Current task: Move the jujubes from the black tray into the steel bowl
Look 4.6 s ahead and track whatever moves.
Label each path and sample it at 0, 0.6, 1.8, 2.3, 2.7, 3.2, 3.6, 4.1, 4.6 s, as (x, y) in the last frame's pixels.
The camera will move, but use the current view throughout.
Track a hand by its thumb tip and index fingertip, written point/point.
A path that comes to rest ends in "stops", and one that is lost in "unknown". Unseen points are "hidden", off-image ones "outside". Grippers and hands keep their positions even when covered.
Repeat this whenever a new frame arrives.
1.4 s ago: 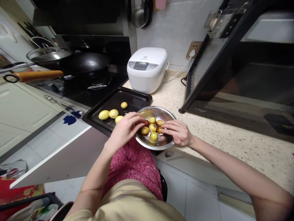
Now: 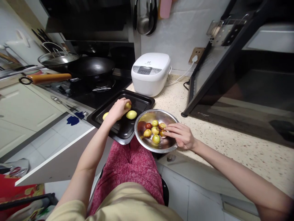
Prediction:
large yellow oval fruit: (131, 115) (131, 115) (131, 115) (132, 114) (133, 110) (149, 125) (151, 125) (153, 117) (153, 117)
small yellow-green jujube: (128, 105) (155, 133) (151, 138) stops
left hand: (129, 108)/(131, 106) (157, 138)/(162, 133) (143, 126)/(145, 122) (133, 119)/(137, 110) (136, 115)/(135, 107) (150, 130)/(155, 120) (151, 131)/(155, 121) (137, 120)/(138, 107) (119, 119)/(123, 112)

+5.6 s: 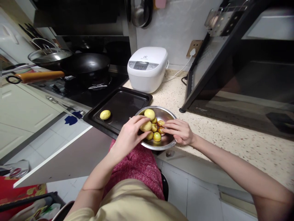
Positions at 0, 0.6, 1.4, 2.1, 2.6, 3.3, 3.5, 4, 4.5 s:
large yellow oval fruit: (146, 126) (150, 126) (150, 126) hidden hidden (154, 129) (153, 129) (154, 130) (152, 128)
large yellow oval fruit: (105, 115) (105, 115) (106, 114) (158, 125) (165, 124) (161, 123) stops
left hand: (149, 131)/(152, 120) (151, 132)/(150, 119) (110, 117)/(110, 110) (163, 130)/(166, 118) (168, 130)/(171, 117) (158, 132)/(164, 119) (157, 134)/(161, 120) (159, 140)/(154, 105) (153, 135)/(158, 111)
right hand: (173, 136)/(161, 131) (173, 136)/(161, 131) (173, 135)/(161, 131) (174, 135)/(162, 130) (174, 132)/(165, 130) (174, 131)/(165, 130) (174, 131)/(167, 129) (175, 136)/(162, 123) (175, 137)/(163, 124)

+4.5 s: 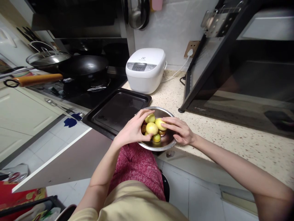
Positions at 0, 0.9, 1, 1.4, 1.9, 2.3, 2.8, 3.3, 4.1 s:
steel bowl: (155, 128) (155, 128) (155, 128) (155, 128) (153, 129) (153, 128) (146, 130) (149, 130) (127, 109)
large yellow oval fruit: (150, 118) (150, 118) (151, 118) (150, 116) (100, 114) stops
large yellow oval fruit: (152, 129) (150, 127) (150, 127) (149, 126) (148, 126) (148, 126) (148, 126) (148, 126) (126, 111)
left hand: (153, 136)/(157, 112) (156, 139)/(157, 112) (156, 139)/(157, 112) (154, 139)/(156, 112) (135, 128)/(132, 115) (123, 139)/(126, 133) (116, 144)/(120, 140) (115, 145)/(118, 141) (124, 137)/(117, 115)
right hand: (174, 137)/(162, 125) (175, 136)/(163, 123) (175, 136)/(163, 123) (176, 132)/(164, 121) (179, 122)/(167, 113) (179, 122)/(170, 114) (171, 141)/(162, 136) (158, 146)/(157, 146) (140, 116)/(142, 121)

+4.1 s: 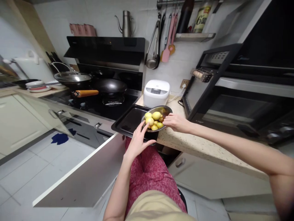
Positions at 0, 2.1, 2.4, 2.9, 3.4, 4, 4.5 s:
steel bowl: (157, 118) (169, 116) (176, 127) (175, 132) stops
large yellow oval fruit: (150, 122) (142, 128) stops
small yellow-brown jujube: hidden (150, 119) (150, 119) (150, 119) (150, 119) (149, 119) (171, 123)
left hand: (155, 140)/(150, 122) (150, 145)/(143, 126) (147, 143)/(144, 127) (149, 142)/(149, 130) (149, 141)/(152, 133) (157, 144)/(161, 138) (168, 148)/(170, 141)
right hand: (165, 124)/(166, 128) (174, 120)/(179, 124) (184, 136)/(185, 140) (182, 144)/(180, 147) (165, 131)/(163, 129) (146, 121)/(145, 118) (171, 125)/(166, 123)

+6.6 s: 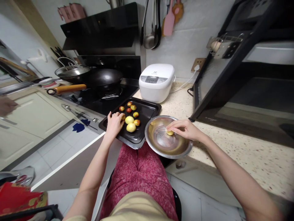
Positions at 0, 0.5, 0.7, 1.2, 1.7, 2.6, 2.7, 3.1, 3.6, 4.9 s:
yellow brown-speckled jujube: (122, 117) (156, 125) (161, 131) stops
red and yellow mottled jujube: (137, 123) (137, 123) (137, 123) (137, 123) (139, 122) (142, 121) (149, 125) (168, 136) (172, 138) (171, 138)
left hand: (123, 120)/(125, 116) (156, 129)/(162, 122) (161, 135)/(165, 131) (162, 132)/(163, 129) (149, 123)/(151, 119) (146, 124)/(145, 116) (152, 128)/(152, 119) (170, 140)/(170, 132) (172, 160)/(171, 149) (169, 159)/(170, 153)
right hand: (170, 130)/(167, 133) (171, 127)/(168, 131) (171, 127)/(169, 131) (171, 127)/(169, 131) (172, 127)/(169, 131) (172, 129)/(167, 129) (171, 131)/(165, 129) (168, 143)/(164, 130) (175, 143)/(168, 138) (173, 141)/(168, 136)

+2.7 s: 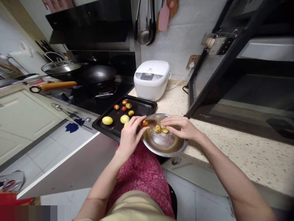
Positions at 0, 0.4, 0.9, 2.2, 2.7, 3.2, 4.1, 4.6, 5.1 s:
small yellow-green jujube: (131, 113) (131, 113) (131, 113) (131, 113) (130, 112) (135, 110) (156, 130) stops
red and yellow mottled jujube: (144, 123) (163, 134) (168, 136) (167, 136) (166, 140) stops
left hand: (148, 126)/(147, 118) (165, 137)/(166, 130) (168, 158)/(166, 146) (165, 157)/(165, 151) (131, 113)/(133, 111) (139, 114)/(140, 110) (157, 135)/(156, 129) (136, 113)/(137, 112) (124, 113)/(127, 109)
right hand: (166, 128)/(161, 127) (164, 141)/(159, 128) (171, 141)/(164, 136) (168, 138)/(164, 134) (168, 125)/(167, 127) stops

